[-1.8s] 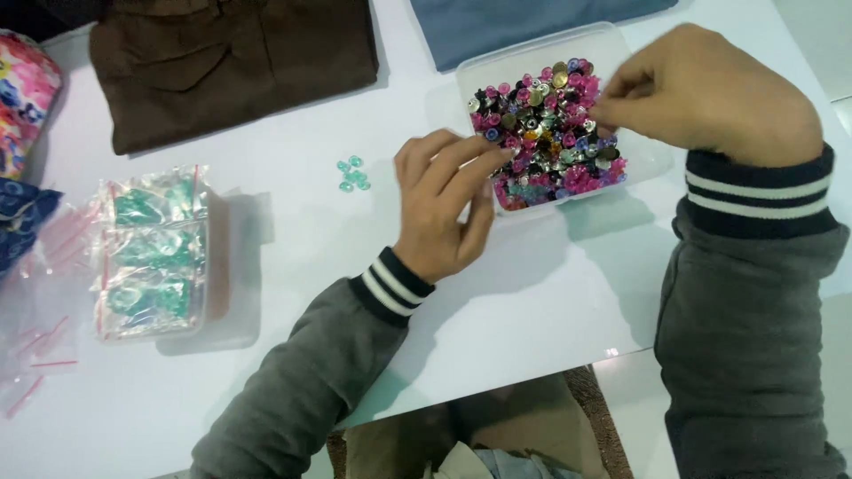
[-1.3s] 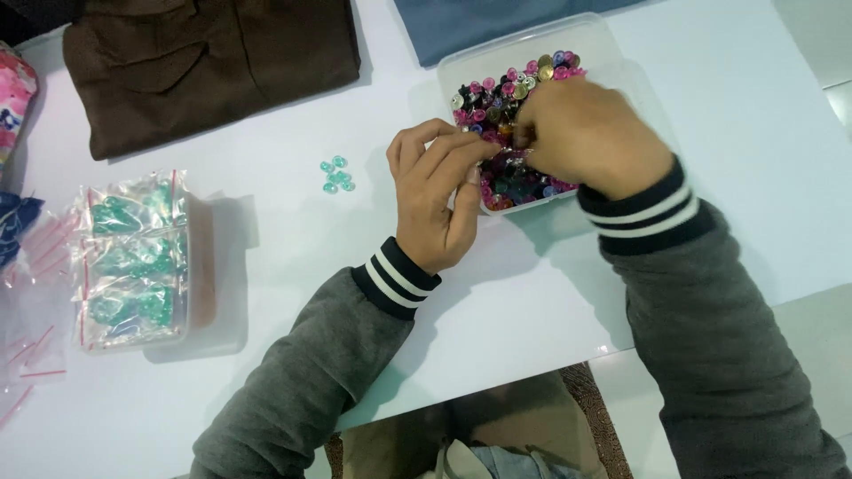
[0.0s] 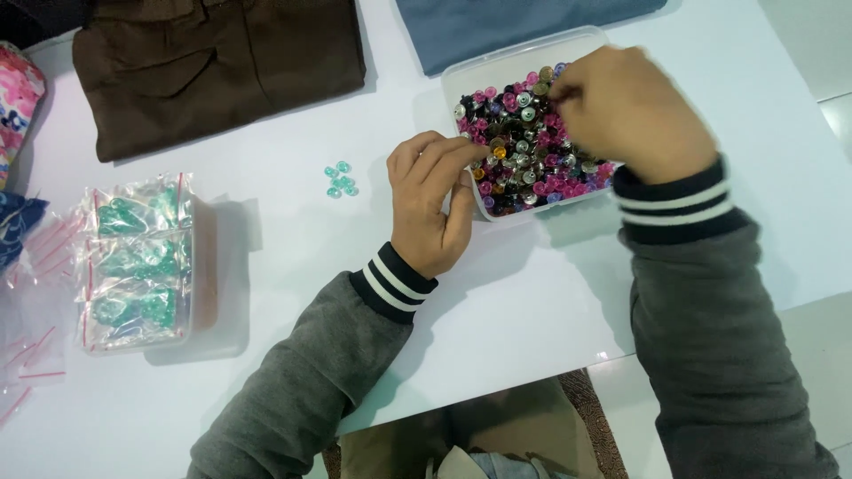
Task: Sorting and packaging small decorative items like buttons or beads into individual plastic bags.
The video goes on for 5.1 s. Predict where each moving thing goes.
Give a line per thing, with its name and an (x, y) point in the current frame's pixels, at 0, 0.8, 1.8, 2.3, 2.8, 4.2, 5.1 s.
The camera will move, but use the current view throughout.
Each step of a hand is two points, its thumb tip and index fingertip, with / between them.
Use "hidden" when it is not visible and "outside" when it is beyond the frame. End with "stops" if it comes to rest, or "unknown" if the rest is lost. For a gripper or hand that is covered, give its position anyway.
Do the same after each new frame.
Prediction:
left hand: (458, 179)/(486, 154) (468, 154)/(494, 137) (454, 138)/(483, 118) (452, 134)/(482, 122) (458, 127)/(464, 92) (459, 129)/(474, 110) (461, 129)/(475, 109)
right hand: (578, 102)/(551, 104) (593, 91)/(566, 87) (582, 80)/(566, 80) (531, 134)/(516, 116) (584, 131)/(548, 151) (591, 98)/(537, 94) (572, 81)/(558, 66)

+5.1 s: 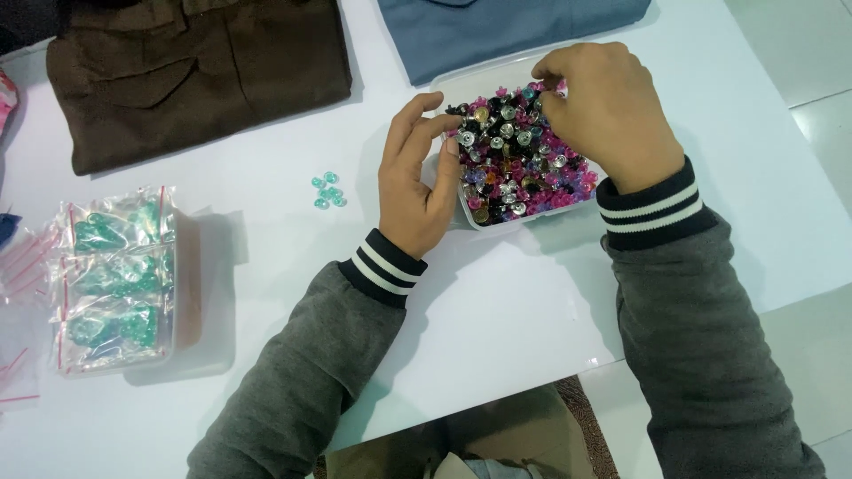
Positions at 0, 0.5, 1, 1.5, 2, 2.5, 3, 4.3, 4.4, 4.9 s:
teal button: hidden hidden (488, 108) (481, 114) (480, 117) (479, 120) (457, 145) (338, 219) stops
teal button: hidden hidden hidden hidden hidden (528, 107) (498, 76) (359, 214) (358, 211) (353, 206)
left hand: (447, 141)/(461, 121) (450, 141)/(463, 124) (482, 125)/(489, 114) (482, 122)/(480, 119) (482, 134)/(481, 124) (475, 133)/(475, 112) (449, 156)/(457, 135) (309, 223)/(297, 201) (307, 223)/(299, 201) (318, 217)/(306, 198)
right hand: (555, 92)/(541, 77) (533, 111)/(531, 118) (489, 118)/(470, 46) (497, 134)/(480, 72) (537, 129)/(532, 129) (532, 108)/(509, 98) (490, 84)/(488, 80) (353, 231)/(344, 205) (353, 227)/(345, 202) (351, 221)/(347, 199)

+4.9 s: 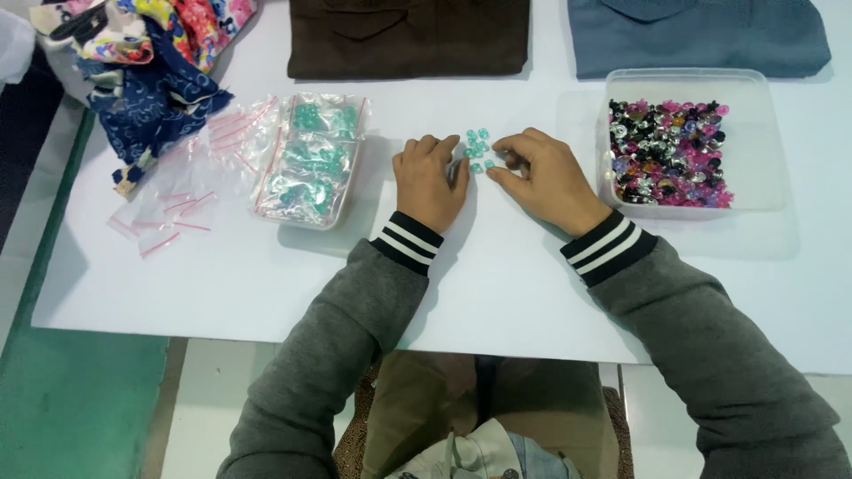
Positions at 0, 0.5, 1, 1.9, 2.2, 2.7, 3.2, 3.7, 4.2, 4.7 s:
small clear zip bag with red seal: (156, 237) (156, 237) (156, 237) (134, 240) (120, 250) (386, 92) (468, 99) (463, 96) (471, 111) (479, 127)
left hand: (462, 161)/(457, 142) (438, 233)/(435, 222) (281, 302)/(271, 285) (149, 262)/(154, 255) (78, 257)/(92, 252) (408, 150)/(402, 141) (492, 132)/(487, 132) (475, 124)/(465, 140) (468, 125)/(461, 146) (491, 158)/(482, 142)
right hand: (495, 168)/(496, 150) (497, 185)/(526, 209) (495, 187)/(529, 213) (497, 192)/(522, 213) (496, 196)/(522, 214) (494, 173)/(508, 181) (486, 123)/(484, 124) (474, 128)/(484, 130) (484, 130)/(481, 135) (498, 130)/(491, 138)

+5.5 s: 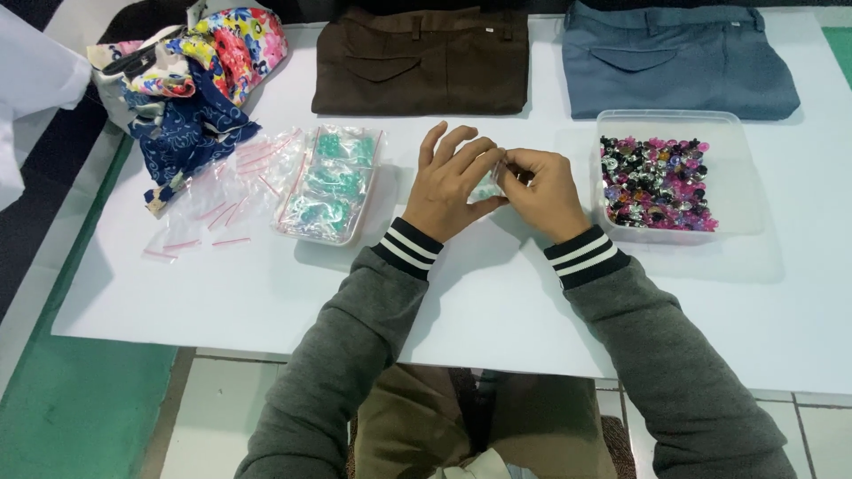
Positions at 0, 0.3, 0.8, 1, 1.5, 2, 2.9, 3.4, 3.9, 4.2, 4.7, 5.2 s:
small clear zip bag with red seal: (489, 177) (488, 176) (481, 177) (474, 168) (454, 151) (452, 152) (452, 152) (454, 151) (459, 154) (452, 148) stops
left hand: (505, 195)/(505, 152) (504, 194)/(500, 153) (498, 188)/(492, 152) (492, 178)/(482, 140) (470, 161)/(453, 123) (471, 158)/(453, 126) (469, 155)/(453, 124) (473, 157)/(454, 125) (479, 159)/(459, 126) (472, 152)/(450, 121) stops
right hand: (496, 166)/(491, 173) (498, 161)/(493, 168) (489, 159)/(494, 159) (510, 144)/(505, 153) (500, 167)/(476, 156) (493, 168)/(482, 164) (489, 166)/(481, 164) (493, 134)/(484, 125) (483, 135)/(473, 116) (493, 157)/(489, 145) (476, 180)/(478, 165) (482, 169)/(482, 173)

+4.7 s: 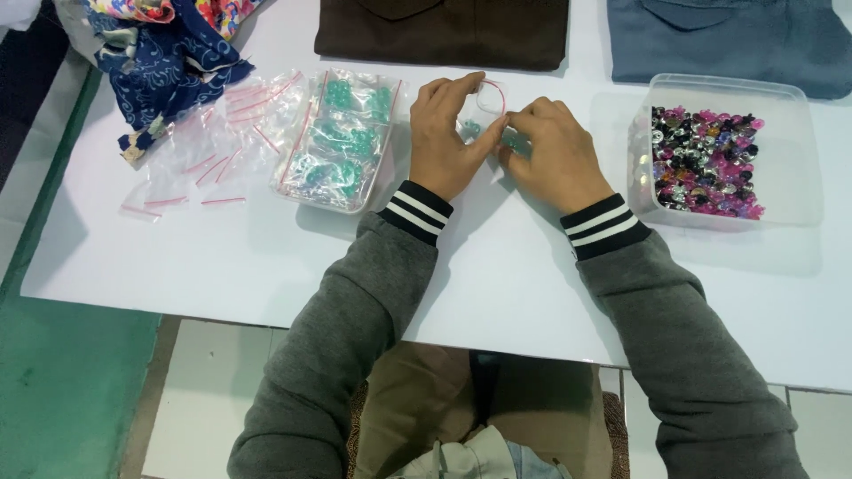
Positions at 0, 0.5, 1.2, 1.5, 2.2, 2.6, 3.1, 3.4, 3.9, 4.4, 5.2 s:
small clear zip bag with red seal: (482, 112) (481, 112) (483, 110) (485, 111) (494, 117) (492, 117) (492, 116) (495, 117) (500, 122) (510, 118) (509, 130)
bunch of teal buttons: (514, 140) (512, 138) (529, 152) (529, 152) (529, 152) (529, 152) (531, 150) (544, 115) (487, 137) (504, 141) (527, 147)
left hand: (503, 116)/(483, 80) (503, 117)/(485, 81) (508, 113)/(487, 79) (512, 115)/(491, 76) (519, 123)/(500, 84) (517, 121)/(499, 85) (516, 123)/(497, 84) (520, 123)/(501, 85) (527, 128)/(509, 89) (517, 125)/(500, 89) (496, 120)/(487, 105)
right hand: (503, 148)/(505, 131) (510, 136)/(508, 140) (548, 84)/(540, 67) (513, 142)/(527, 131) (546, 90)/(548, 88) (546, 92)/(540, 99) (532, 154)/(533, 155) (542, 115)/(541, 107) (536, 100)/(531, 83) (522, 147)/(513, 152) (504, 154)/(504, 139)

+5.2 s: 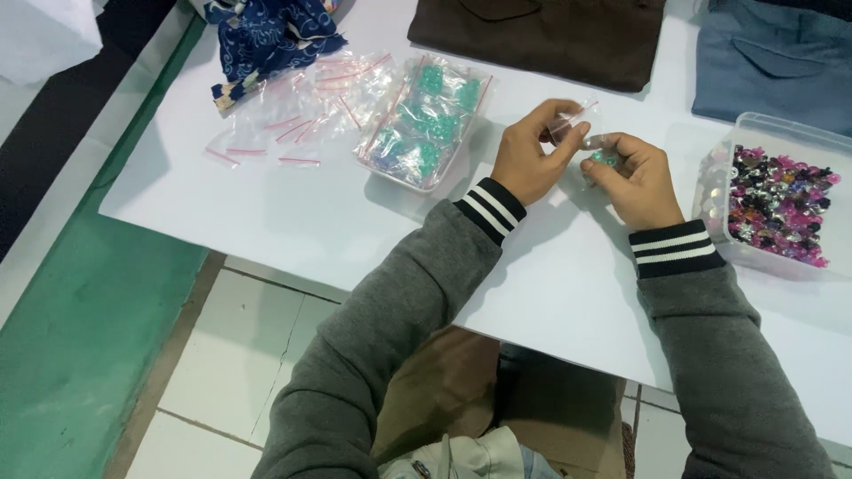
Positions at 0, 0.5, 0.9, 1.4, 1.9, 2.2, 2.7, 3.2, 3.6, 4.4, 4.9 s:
small clear zip bag with red seal: (586, 141) (582, 141) (557, 150) (429, 133) (421, 128) (428, 119) stops
bunch of teal buttons: (604, 160) (601, 158) (578, 166) (449, 133) (439, 129) (443, 123) stops
left hand: (586, 127)/(578, 111) (580, 128)/(575, 123) (555, 145)/(551, 137) (405, 129)/(393, 110) (377, 132)/(352, 100) (385, 147)/(384, 115) (553, 189)/(562, 177) (608, 144)/(624, 129) (676, 140)/(692, 125) (724, 186)/(747, 161) (735, 200)/(761, 181)
right hand: (581, 162)/(583, 148) (579, 168)/(580, 148) (559, 182)/(560, 152) (452, 148)/(455, 123) (431, 144)/(443, 120) (414, 193)/(412, 147) (584, 147)/(597, 161) (606, 179)/(597, 195) (713, 161)/(718, 187) (802, 169)/(798, 199) (787, 191)/(770, 201)

